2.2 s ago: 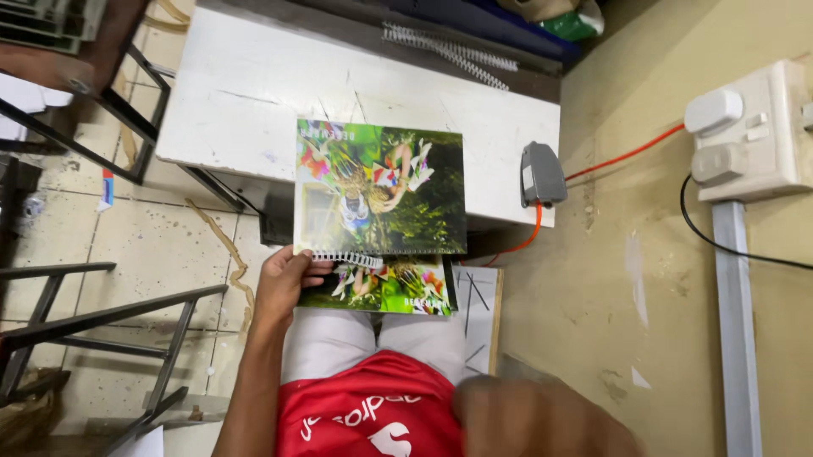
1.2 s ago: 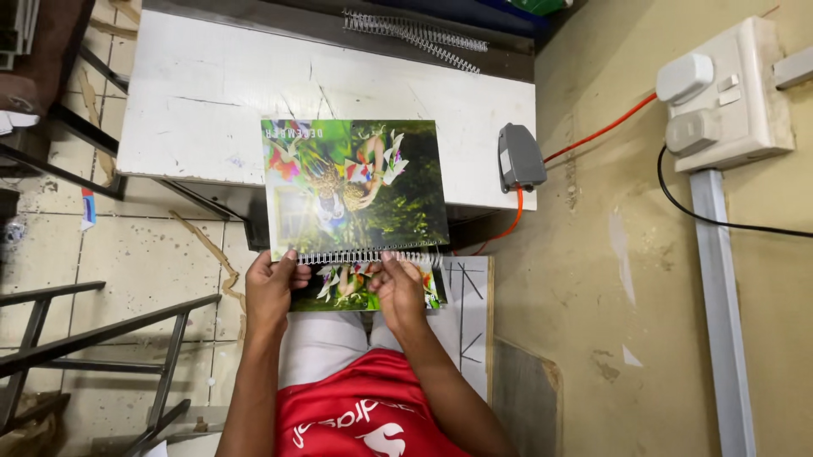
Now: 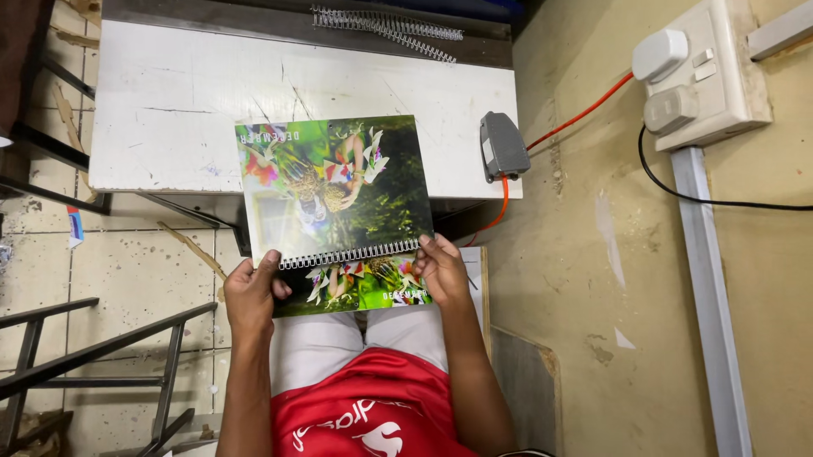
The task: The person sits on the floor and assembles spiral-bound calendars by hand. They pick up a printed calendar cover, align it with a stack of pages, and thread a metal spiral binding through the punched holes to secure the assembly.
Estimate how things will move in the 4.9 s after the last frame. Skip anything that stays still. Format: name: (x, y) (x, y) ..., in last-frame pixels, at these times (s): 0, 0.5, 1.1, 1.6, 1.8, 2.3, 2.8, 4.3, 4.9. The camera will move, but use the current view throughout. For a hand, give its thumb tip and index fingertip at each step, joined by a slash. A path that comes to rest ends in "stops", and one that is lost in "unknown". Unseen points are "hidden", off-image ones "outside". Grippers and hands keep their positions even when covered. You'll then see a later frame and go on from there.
calendar with bird pictures: (333, 188) (340, 192) (353, 281) (347, 260) (347, 261) (350, 275) stops
metal spiral binding: (349, 254) (353, 259) (361, 337) (347, 308) stops
calendar with bird pictures: hidden hidden hidden hidden hidden outside (340, 225) (315, 255) (311, 252)
white calendar page: hidden hidden hidden hidden hidden hidden hidden (373, 243) (603, 149)
left hand: (272, 253)/(276, 266) (284, 259)/(278, 253) (293, 328)/(275, 315) (176, 228)/(184, 223) outside outside (293, 337)/(292, 283) (277, 267)/(285, 260) (278, 273)/(280, 262)
right hand: (422, 236)/(422, 244) (413, 237)/(414, 246) (419, 318)/(436, 295) (422, 302)/(415, 295) (419, 303)/(412, 300) (407, 290)/(384, 282) (420, 253)/(409, 232) (401, 282)/(377, 278) (568, 263)/(592, 221)

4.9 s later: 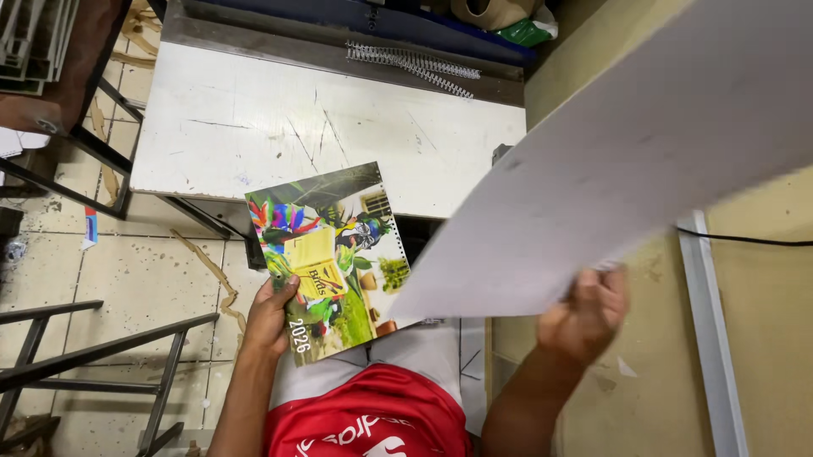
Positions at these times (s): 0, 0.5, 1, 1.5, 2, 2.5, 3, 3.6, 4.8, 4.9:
calendar with bird pictures: (328, 261) (344, 269) (386, 188) (381, 212) (384, 150) (351, 181) (352, 186) (352, 185) (350, 205) (349, 202)
white calendar page: (610, 178) (351, 262) hidden hidden hidden hidden hidden hidden hidden hidden
metal spiral binding: (423, 74) (423, 74) (423, 74) (423, 74) (423, 74) (423, 74) (392, 76) (392, 67) (389, 147) (372, 203)
left hand: (296, 279)/(297, 270) (302, 279)/(304, 267) (258, 225)/(313, 215) (316, 210)/(320, 212) (327, 158)/(293, 128) (309, 204)/(286, 204) (305, 205)/(289, 203) (304, 205)/(291, 203) (280, 226)/(284, 228) (276, 242)/(288, 243)
right hand: (576, 281)/(599, 244) (406, 281)/(400, 268) (461, 260)/(437, 230) (446, 221)/(447, 210) (442, 180)/(450, 161) (441, 163)/(452, 149) (409, 92)/(411, 85) (409, 79)/(401, 78) (391, 155)/(376, 135) (384, 214)/(361, 191)

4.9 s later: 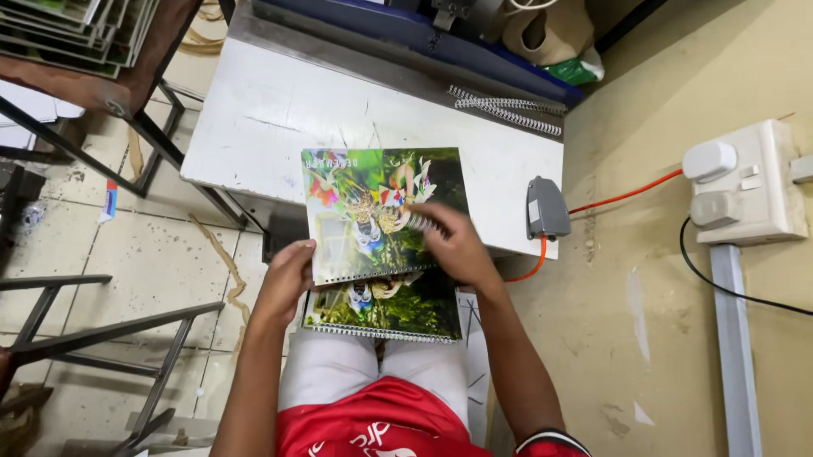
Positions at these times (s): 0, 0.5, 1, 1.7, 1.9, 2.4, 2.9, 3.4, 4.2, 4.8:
metal spiral binding: (420, 222) (370, 284) (372, 279) (398, 274) (396, 273) (395, 271) (398, 268) (403, 269) (408, 266) (396, 270)
left hand: (311, 244)/(320, 246) (319, 273)/(332, 274) (337, 284)/(338, 274) (338, 289)/(332, 275) (337, 288)/(333, 273) (330, 278)/(332, 274) (331, 276)/(330, 273) (336, 278)/(336, 270) (340, 277)/(341, 275) (326, 269)/(328, 273)
right hand: (426, 233)/(407, 207) (402, 289)/(380, 275) (403, 281)/(386, 266) (393, 272)/(390, 280) (391, 271)/(386, 280) (389, 268)/(389, 278) (395, 264)/(399, 275) (373, 265)/(371, 285) (369, 267)/(367, 292) (413, 266)/(413, 278)

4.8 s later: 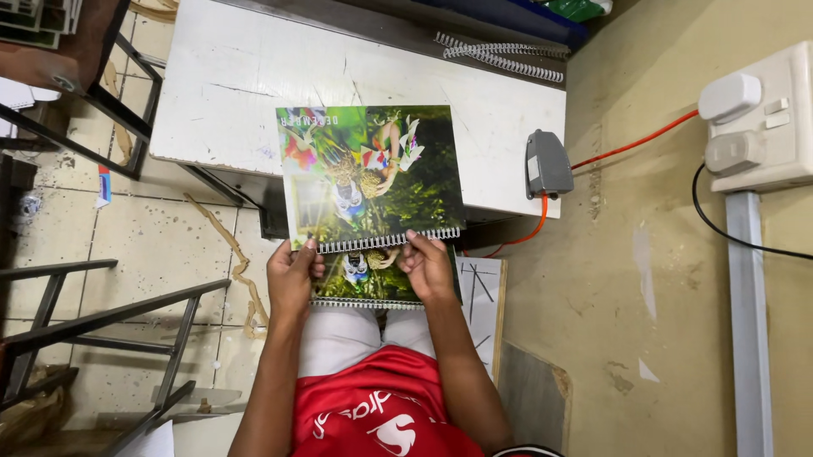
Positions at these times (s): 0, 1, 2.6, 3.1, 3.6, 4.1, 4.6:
calendar with bird pictures: (370, 176) (369, 182) (386, 285) (382, 261) stops
metal spiral binding: (386, 240) (380, 245) (359, 227) (388, 211) stops
calendar with bird pictures: hidden hidden hidden hidden hidden (328, 196) (354, 238)
left hand: (313, 243)/(316, 247) (308, 244)/(300, 235) (283, 241)/(258, 216) unknown
right hand: (406, 234)/(406, 247) (437, 233)/(434, 238) (424, 306)/(422, 307) (405, 324)/(395, 326) (380, 293)/(364, 295) (368, 231)/(367, 210) (417, 264)/(391, 252)

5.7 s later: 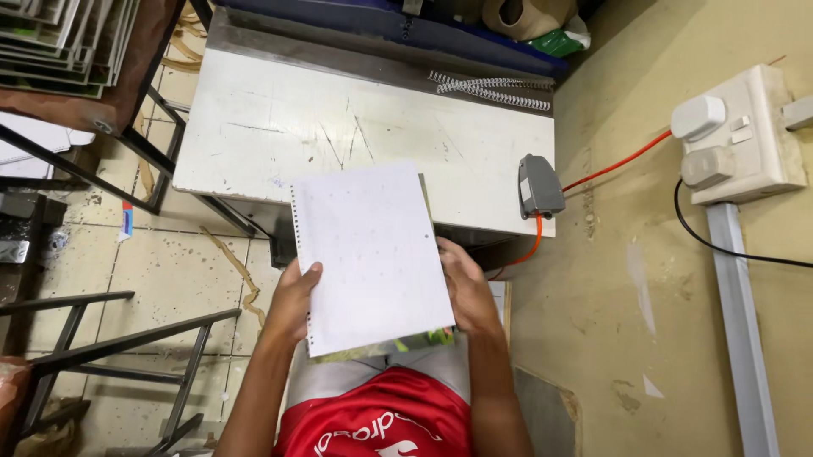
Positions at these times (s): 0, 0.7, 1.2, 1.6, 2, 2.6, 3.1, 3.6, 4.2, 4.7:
calendar with bird pictures: (377, 267) (373, 257) (397, 168) (396, 159) (381, 181) (377, 179) (376, 181) (379, 192) stops
metal spiral binding: (490, 94) (490, 94) (490, 94) (490, 94) (486, 91) (432, 88) (412, 184) (349, 255) (373, 255) (379, 257)
metal spiral binding: (494, 83) (494, 83) (494, 83) (494, 83) (482, 84) (457, 146) (434, 167) stops
left hand: (321, 266)/(325, 253) (278, 245)/(313, 244) (333, 183)/(326, 153) (338, 196)/(328, 188) (332, 209)/(321, 205) (330, 207)/(318, 205) (334, 210)/(312, 198) (303, 244)/(316, 248) (317, 259)/(319, 264) (314, 260)/(317, 260)
right hand: (447, 255)/(439, 241) (472, 229)/(471, 217) (460, 198)/(467, 177) (460, 204)/(474, 179) (472, 106)/(476, 78) (454, 110)/(455, 89) (412, 196)/(403, 180) (360, 256)/(351, 244) (423, 257)/(426, 239) (399, 259)/(395, 270)

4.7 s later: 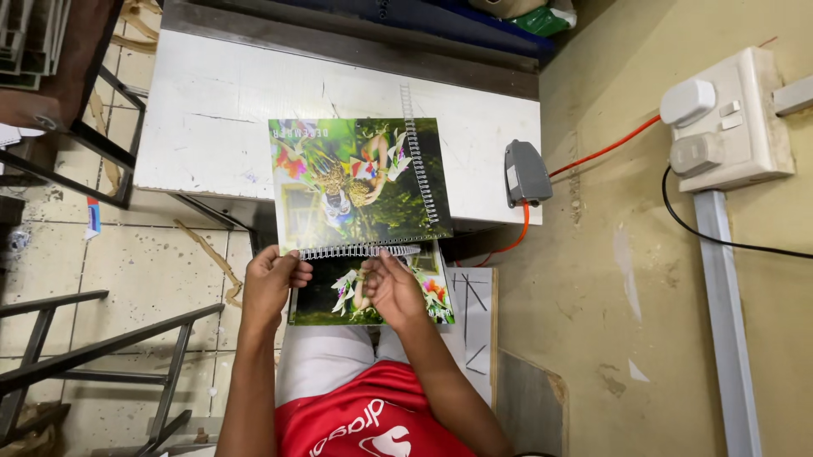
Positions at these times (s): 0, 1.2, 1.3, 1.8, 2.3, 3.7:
calendar with bird pictures: (360, 183) (360, 184) (360, 184) (361, 184) (361, 183) (378, 295)
metal spiral binding: (362, 251) (365, 248) (363, 248) (377, 247) (370, 247) (396, 353)
left hand: (294, 255)/(298, 255) (292, 250)/(296, 254) (294, 248)/(298, 252) (301, 243)/(303, 255) (301, 242)/(298, 255) (359, 342)/(346, 346)
right hand: (384, 252)/(380, 262) (431, 232)/(434, 249) (427, 231)/(430, 247) (388, 240)/(390, 248) (431, 233)/(429, 239) (441, 294)/(454, 276)

